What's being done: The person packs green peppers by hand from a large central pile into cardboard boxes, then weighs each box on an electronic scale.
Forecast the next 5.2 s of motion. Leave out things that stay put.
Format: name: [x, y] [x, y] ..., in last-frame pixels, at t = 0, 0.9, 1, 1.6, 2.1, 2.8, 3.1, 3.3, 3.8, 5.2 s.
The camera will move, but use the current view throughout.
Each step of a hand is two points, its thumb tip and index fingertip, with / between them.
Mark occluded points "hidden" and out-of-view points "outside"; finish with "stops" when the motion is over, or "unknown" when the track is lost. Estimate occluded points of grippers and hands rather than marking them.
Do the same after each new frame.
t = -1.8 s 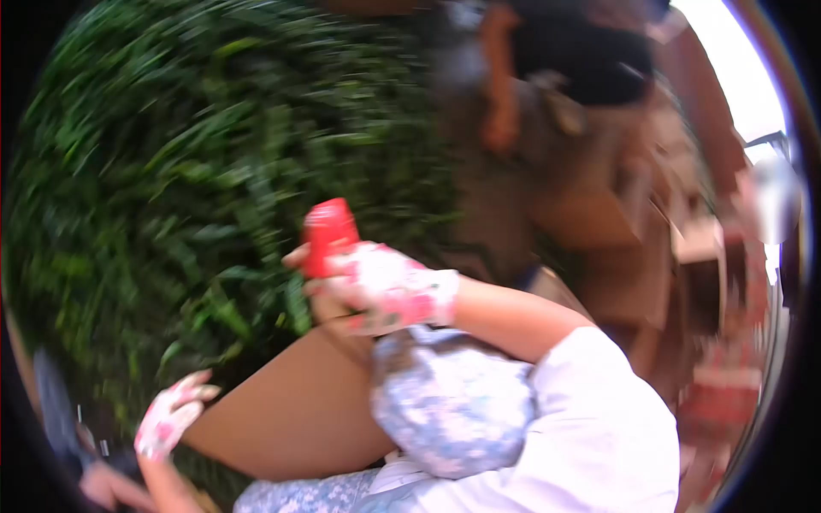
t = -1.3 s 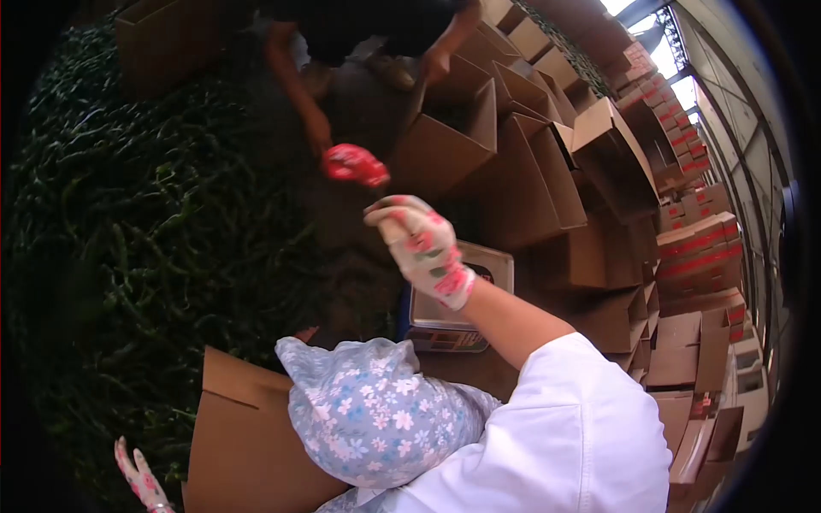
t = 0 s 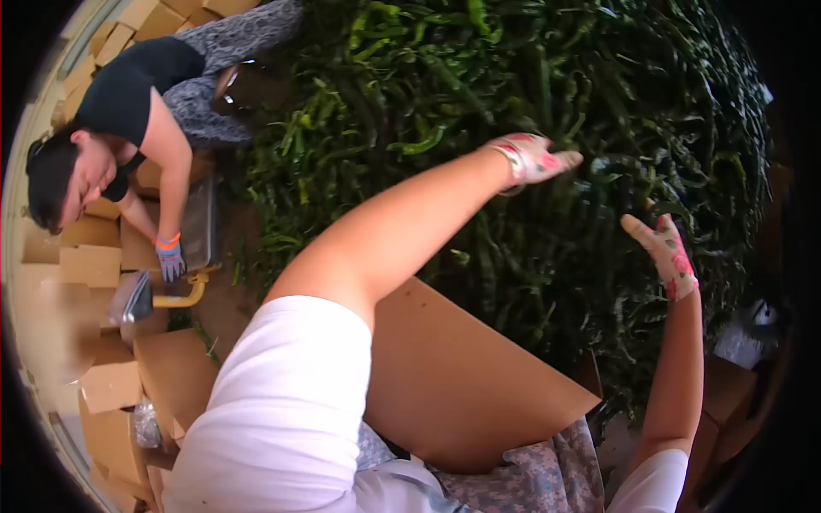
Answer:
open cardboard box: [468, 382] [468, 382] [468, 382] [468, 382] [468, 382] [468, 382] [468, 382] [468, 382] [468, 382] [419, 421]
bunch of green peppers: [603, 205] [541, 305] [541, 291] [549, 309] [549, 309] [549, 309] [549, 309] [530, 282] [506, 301] hidden
left hand: [580, 160]/[544, 146] [470, 301]/[483, 264] [476, 243]/[477, 222] [519, 232]/[506, 226] [545, 209]/[541, 188] [540, 203]/[525, 171] [538, 234]/[521, 194] [541, 237]/[520, 205] [545, 284]/[527, 290] [233, 417]/[227, 391]
right hand: [634, 210]/[636, 204] [601, 364]/[617, 308] [620, 335]/[635, 292] [566, 320]/[570, 310] [647, 417]/[648, 410] outside [629, 333]/[640, 302] [588, 289]/[607, 267] [527, 354]/[549, 302] outside

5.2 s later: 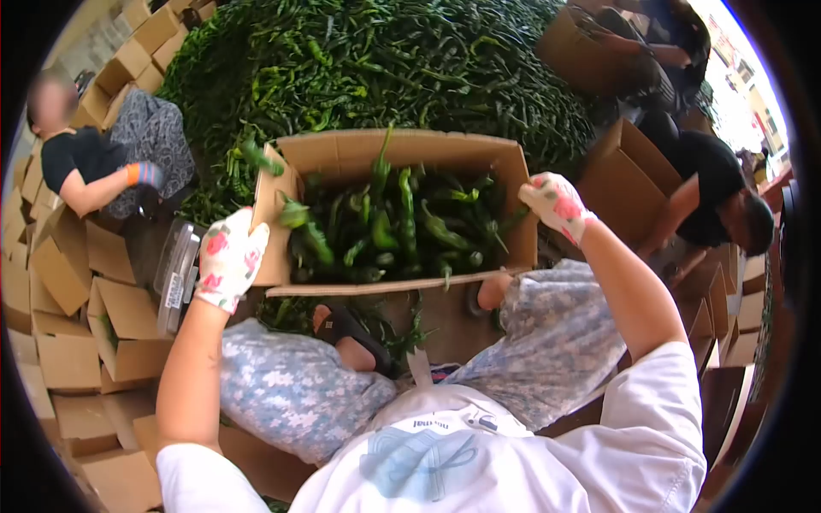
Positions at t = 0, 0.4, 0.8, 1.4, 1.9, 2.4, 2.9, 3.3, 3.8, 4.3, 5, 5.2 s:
open cardboard box: [395, 215] [582, 217] [630, 373] [634, 337] stops
curved green pepper: [260, 156] [260, 156] [260, 156] [678, 247] hidden hidden hidden hidden hidden hidden hidden hidden
bunch of green peppers: hidden hidden hidden hidden hidden hidden [459, 229] [459, 194] [537, 143] [702, 379] [660, 355] [660, 355]
left hand: [263, 231]/[253, 223] [483, 163]/[466, 149] [637, 320]/[631, 309] [576, 232]/[573, 220] [379, 345]/[367, 362] [404, 305]/[382, 321] [424, 213]/[431, 219] [436, 174]/[444, 185] [479, 154]/[504, 144] [694, 369]/[701, 340] [331, 283]/[329, 293] [339, 280]/[339, 292]
right hand: [525, 194]/[531, 207] [702, 297]/[699, 312] [670, 426]/[665, 435] [697, 282]/[702, 265] [534, 207]/[544, 200] [547, 259]/[567, 264] [493, 206]/[491, 214] [476, 177]/[482, 182] [547, 166]/[559, 147] [682, 410]/[704, 394] [529, 273]/[542, 286] [536, 275]/[547, 293]

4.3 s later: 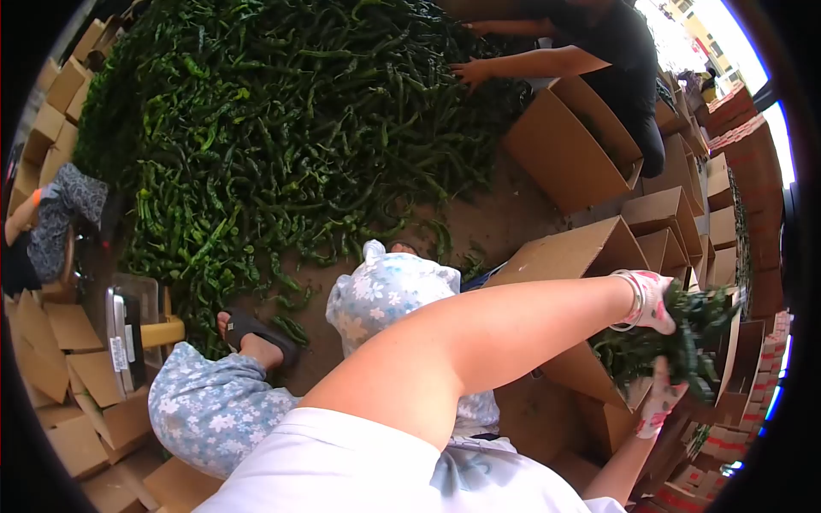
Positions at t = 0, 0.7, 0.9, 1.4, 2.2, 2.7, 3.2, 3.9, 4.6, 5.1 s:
bunch of green peppers: [680, 333] [624, 309] [624, 309] hidden hidden hidden hidden hidden hidden hidden
bunch of green peppers: hidden hidden hidden hidden hidden hidden hidden [366, 225] [334, 164] [605, 175]
left hand: [666, 333]/[671, 291] [262, 294]/[265, 304] [270, 290]/[275, 300] [284, 269]/[292, 269] [298, 263]/[304, 265] [309, 258]/[312, 261] [312, 262]/[315, 263] [299, 240]/[309, 245] [302, 155]/[322, 156] [560, 54]/[550, 22]
right hand: [662, 365]/[686, 344] [458, 237]/[477, 246] [469, 235]/[487, 251] [480, 233]/[493, 254] [475, 196]/[484, 193] [458, 234]/[468, 232] [432, 243]/[445, 247] [417, 192]/[422, 205] [339, 162]/[363, 156] [693, 238]/[691, 143]

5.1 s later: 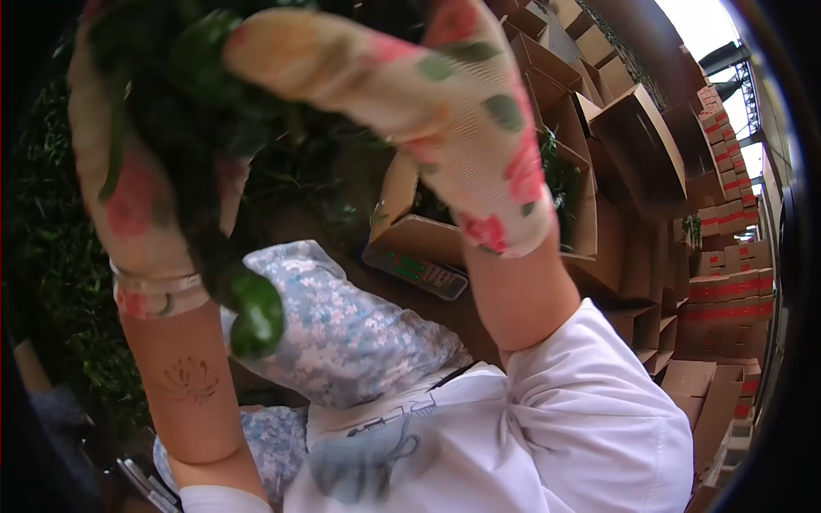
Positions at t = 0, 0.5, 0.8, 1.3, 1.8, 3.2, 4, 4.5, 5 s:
open cardboard box: hidden hidden hidden hidden hidden outside outside hidden [235, 196]
bunch of green peppers: [205, 115] [611, 221] [437, 103] [154, 248] hidden hidden hidden hidden hidden
single green pepper: hidden hidden hidden hidden hidden [113, 349] [154, 267] [275, 217] hidden
left hand: [92, 95]/[134, 35] [658, 177]/[668, 75] outside/[411, 1] [128, 221]/[134, 214] unknown
right hand: [286, 67]/outside [677, 187]/[667, 132] [553, 108]/[503, 48] [629, 203]/[628, 202] [483, 371]/[450, 303] [136, 366]/[108, 348] [169, 290]/[136, 270] [245, 268]/[198, 237] [565, 172]/[571, 127]

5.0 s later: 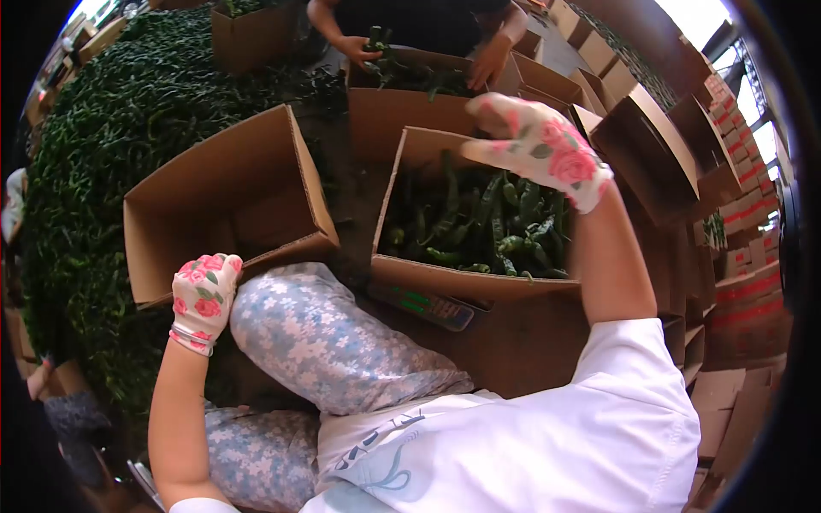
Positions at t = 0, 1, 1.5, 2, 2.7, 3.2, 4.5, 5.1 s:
open cardboard box: [475, 221] [475, 221] [475, 221] [475, 221] [492, 225] [544, 260] hidden hidden
open cardboard box: [231, 205] [267, 195] [276, 204] [269, 205] [268, 211] [245, 219] [245, 219] [216, 235]
handful of green peppers: [500, 224] [542, 151] hidden hidden hidden hidden hidden hidden
left hand: [236, 269]/[231, 269] [270, 248]/[266, 244] [276, 249]/[275, 246] [270, 253]/[268, 246] [249, 253]/[259, 237] [454, 234]/[432, 237] [148, 462]/[142, 451] [151, 429]/[148, 420]
right hand: [476, 163]/[487, 124] [532, 132]/[530, 105] [382, 139]/[373, 91] [529, 260]/[527, 228] [549, 283]/[557, 278] [606, 308]/[619, 306] [519, 355]/[525, 349] [200, 258]/[206, 252]

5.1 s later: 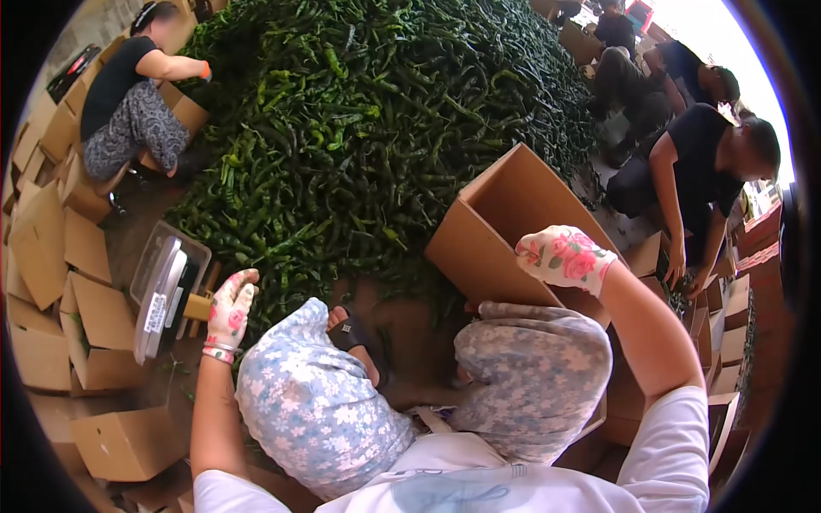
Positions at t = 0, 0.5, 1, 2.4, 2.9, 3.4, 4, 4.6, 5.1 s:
open cardboard box: [513, 237] [458, 229] [438, 237] stops
bunch of green peppers: hidden hidden [485, 148] [450, 191] [456, 185] [456, 176] [451, 201] [451, 201] hidden
bunch of green peppers: hidden hidden hidden hidden hidden hidden [450, 161] [438, 173] [448, 173]
left hand: [252, 287]/[254, 274] [318, 160]/[320, 153] [411, 111]/[395, 106] [406, 122]/[384, 122] [415, 130]/[405, 137] [435, 138]/[432, 156] [406, 140]/[394, 151] [419, 143]/[405, 161] [421, 173]/[419, 173]
right hand: [527, 265]/[527, 261] [472, 229]/[479, 223] [554, 139]/[552, 140] [520, 160]/[524, 177] [501, 145]/[497, 156] [484, 177]/[475, 151] [492, 160]/[497, 167] [466, 159]/[468, 167] [476, 176]/[467, 145]

